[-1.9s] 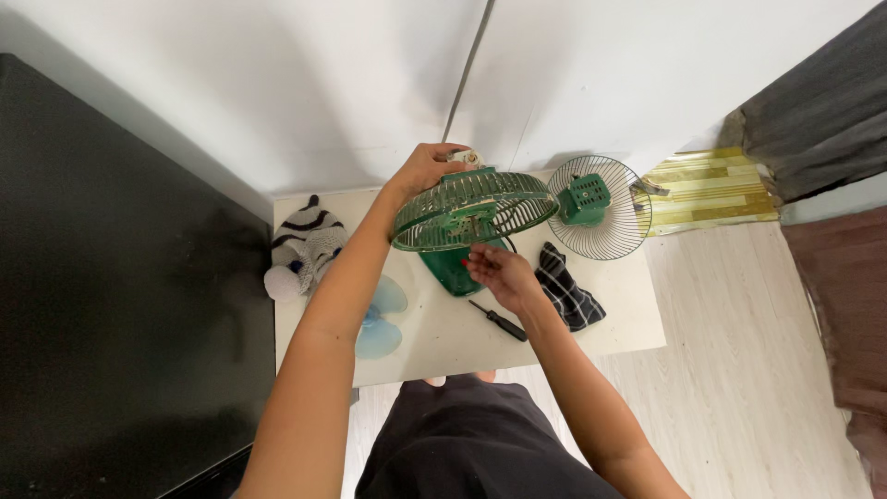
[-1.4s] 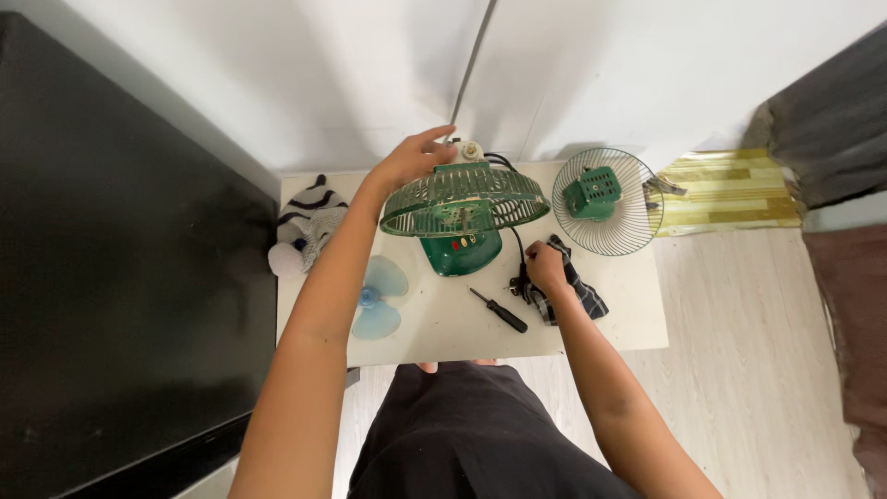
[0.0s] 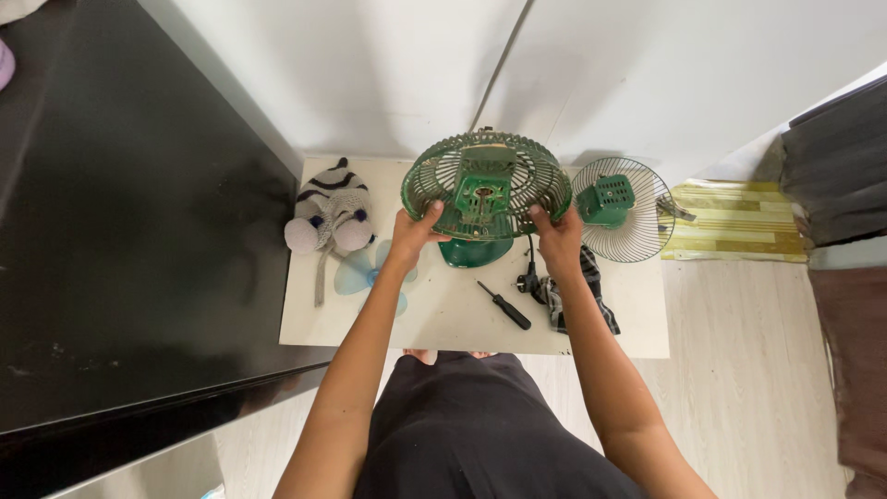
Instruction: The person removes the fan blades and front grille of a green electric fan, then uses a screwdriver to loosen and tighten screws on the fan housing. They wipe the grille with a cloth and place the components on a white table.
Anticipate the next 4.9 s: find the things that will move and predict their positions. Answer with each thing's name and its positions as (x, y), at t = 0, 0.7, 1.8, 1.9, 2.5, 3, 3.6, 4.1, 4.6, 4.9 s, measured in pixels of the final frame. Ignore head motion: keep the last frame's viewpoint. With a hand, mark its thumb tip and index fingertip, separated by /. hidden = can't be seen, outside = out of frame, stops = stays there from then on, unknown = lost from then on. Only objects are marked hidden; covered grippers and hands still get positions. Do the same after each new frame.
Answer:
green plastic fan grille: (485, 187) (488, 204) (401, 261) (380, 250) (375, 247) (388, 254) (388, 248) (372, 243) (346, 241) (308, 267)
black checked cloth: (585, 294) (585, 294) (585, 294) (585, 294) (551, 306) (406, 279) (328, 297) (325, 305) (338, 334) (355, 333)
left hand: (439, 203)/(442, 202) (440, 216)/(437, 201) (358, 298)/(360, 272) (349, 294)/(343, 269) (345, 295)/(342, 267) (351, 290)/(346, 258) (331, 273)/(333, 243) (327, 265)/(327, 234) (319, 258)/(313, 238) (270, 284)/(273, 264)
right hand: (535, 207)/(541, 196) (534, 214)/(533, 210) (535, 259)/(533, 255) (551, 251)/(550, 253) (557, 280)/(557, 263) (427, 287)/(426, 244) (373, 282)/(358, 249) (375, 278)/(352, 251) (371, 283)/(349, 269) (397, 291)/(375, 285)

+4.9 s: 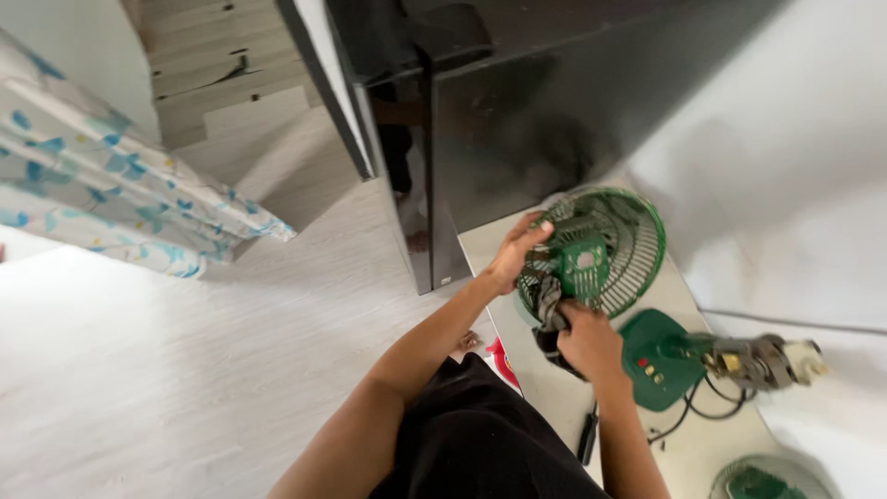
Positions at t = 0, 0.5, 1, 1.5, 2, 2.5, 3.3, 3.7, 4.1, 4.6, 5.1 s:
green plastic fan grille: (592, 255) (642, 268) (651, 283) (621, 319) (637, 324) (605, 322) (594, 337) (603, 386) (611, 410) (618, 414) (642, 431)
black checked cloth: (553, 323) (607, 329) (660, 342) (724, 368) (816, 386) (722, 418) (687, 396) (748, 399) outside (710, 486) (770, 468)
left hand: (547, 224)/(546, 212) (588, 227)/(600, 218) (616, 217)/(632, 247) (631, 316)/(600, 286) (657, 270)/(603, 279) (631, 279)/(585, 285) (621, 287)/(582, 299) (650, 331)/(626, 346) (655, 344)/(636, 359) (680, 399)/(639, 389) (702, 410)/(680, 397)
right hand: (572, 333)/(562, 308) (608, 363)/(598, 323) (619, 376)/(638, 342) (672, 363)/(689, 345) (725, 384)/(760, 368) (697, 405)/(703, 387) (650, 402)/(649, 391) (656, 410)/(673, 392) (765, 490)/outside (653, 463)/(673, 461) (652, 455)/(689, 438)

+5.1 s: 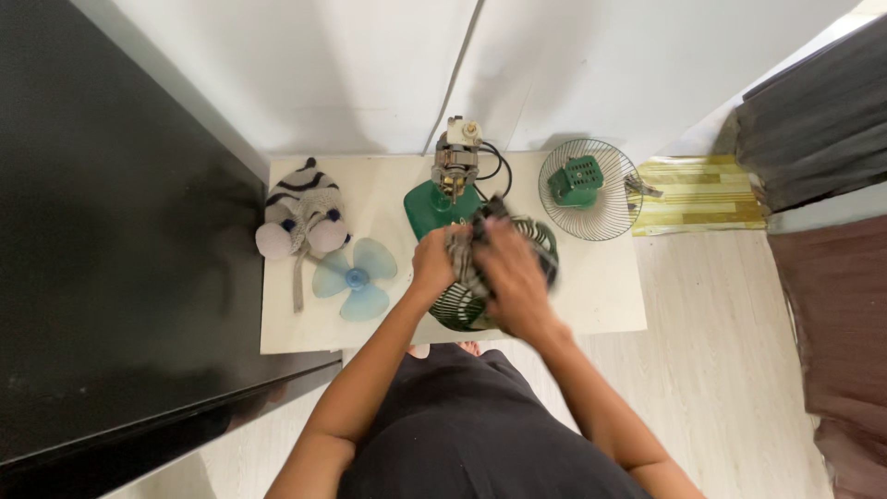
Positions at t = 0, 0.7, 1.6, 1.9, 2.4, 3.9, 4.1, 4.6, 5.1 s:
green plastic fan grille: (478, 281) (543, 239) (579, 221) (572, 173) (577, 226) (570, 251) (536, 271) (540, 266) (562, 241)
black checked cloth: (496, 249) (553, 247) (627, 231) (542, 319) (572, 262) (586, 262) (576, 272) stops
left hand: (470, 232)/(466, 226) (506, 206)/(513, 231) (544, 194)/(545, 216) (514, 156)/(515, 181) (544, 216)/(532, 233) (566, 251)/(551, 257) (558, 248)/(544, 257) (559, 240)/(546, 248) (553, 241)/(537, 251)
right hand: (503, 276)/(493, 247) (529, 267)/(518, 246) (612, 257)/(637, 222) (563, 304)/(558, 278) (565, 252)/(578, 245) (575, 276)/(590, 251) (576, 287)/(583, 262) (582, 273)/(590, 243) (596, 262)/(595, 250)

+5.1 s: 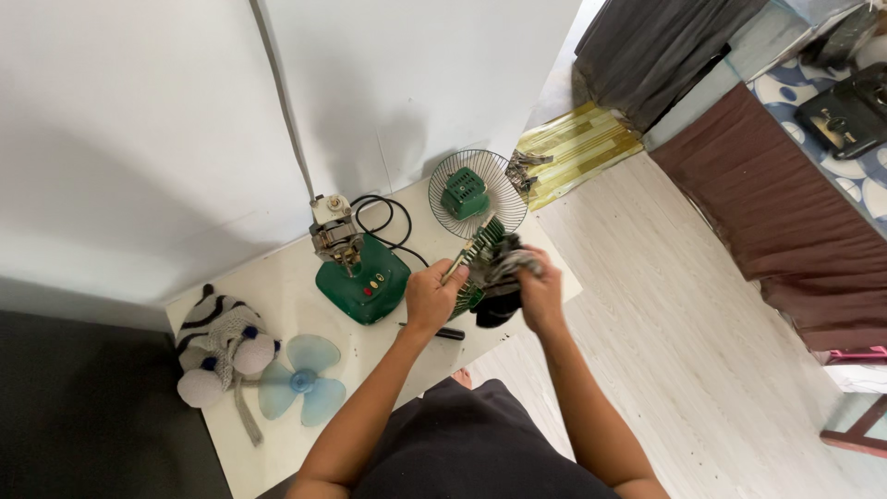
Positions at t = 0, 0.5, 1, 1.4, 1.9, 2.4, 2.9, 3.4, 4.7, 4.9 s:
green plastic fan grille: (474, 263) (476, 269) (474, 276) (474, 235) (507, 229) (510, 227) (504, 239) (484, 249) (493, 288) (489, 279)
black checked cloth: (503, 280) (502, 269) (503, 290) (468, 270) (515, 268) (540, 291) (503, 290) (538, 223) (535, 249) (570, 243)
left hand: (465, 268)/(457, 282) (466, 259)/(464, 269) (466, 255)/(466, 273) (435, 226)/(437, 241) (460, 250)/(456, 266) (508, 289)/(500, 296) (488, 262)/(488, 264) (432, 231)/(436, 251) (474, 279)/(455, 291) (437, 262)/(435, 279)
right hand: (515, 264)/(508, 254) (504, 294)/(503, 279) (509, 285)/(509, 263) (496, 301)/(488, 267) (504, 289)/(506, 248) (570, 280)/(553, 268) (547, 259)/(525, 253) (532, 246)/(538, 219) (551, 207)/(542, 221) (604, 202)/(576, 200)

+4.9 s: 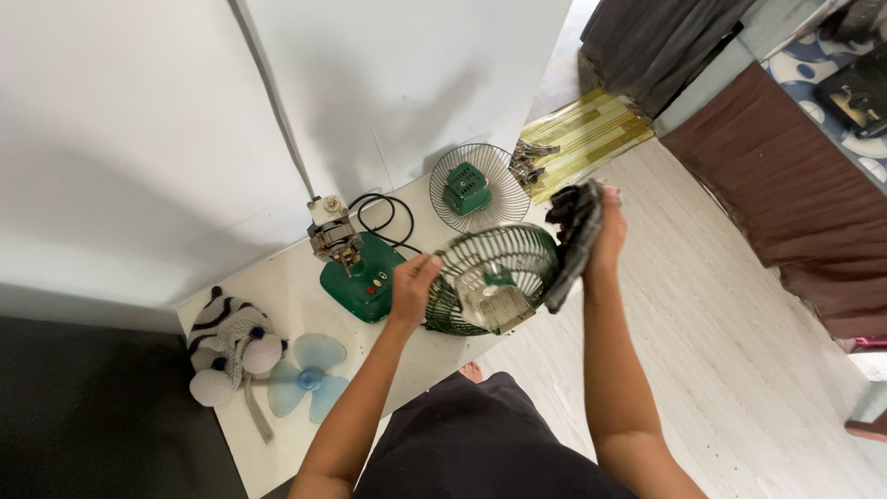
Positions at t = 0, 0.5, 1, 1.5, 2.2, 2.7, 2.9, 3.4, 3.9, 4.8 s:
green plastic fan grille: (492, 279) (490, 228) (510, 220) (483, 214) (511, 229) (520, 231) (521, 238) (532, 236) (539, 286) (522, 255)
black checked cloth: (574, 238) (519, 284) (558, 298) (524, 289) (494, 284) (497, 281) (503, 350) (504, 354) (591, 339) (581, 313)
left hand: (438, 264)/(438, 281) (432, 241)/(442, 232) (458, 274)/(446, 215) (437, 245)/(429, 215) (450, 246)/(448, 220) (462, 247)/(455, 219) (452, 247)/(449, 220) (478, 245)/(471, 214) (513, 316)/(554, 317) (498, 283)/(512, 250)
right hand: (607, 195)/(579, 195) (515, 282)/(511, 261) (496, 275)/(501, 271) (530, 256)/(547, 229) (475, 296)/(470, 277) (486, 292)/(479, 276) (506, 291)/(492, 300) (508, 298)/(498, 305) (596, 276)/(591, 291) (594, 267)/(591, 262)

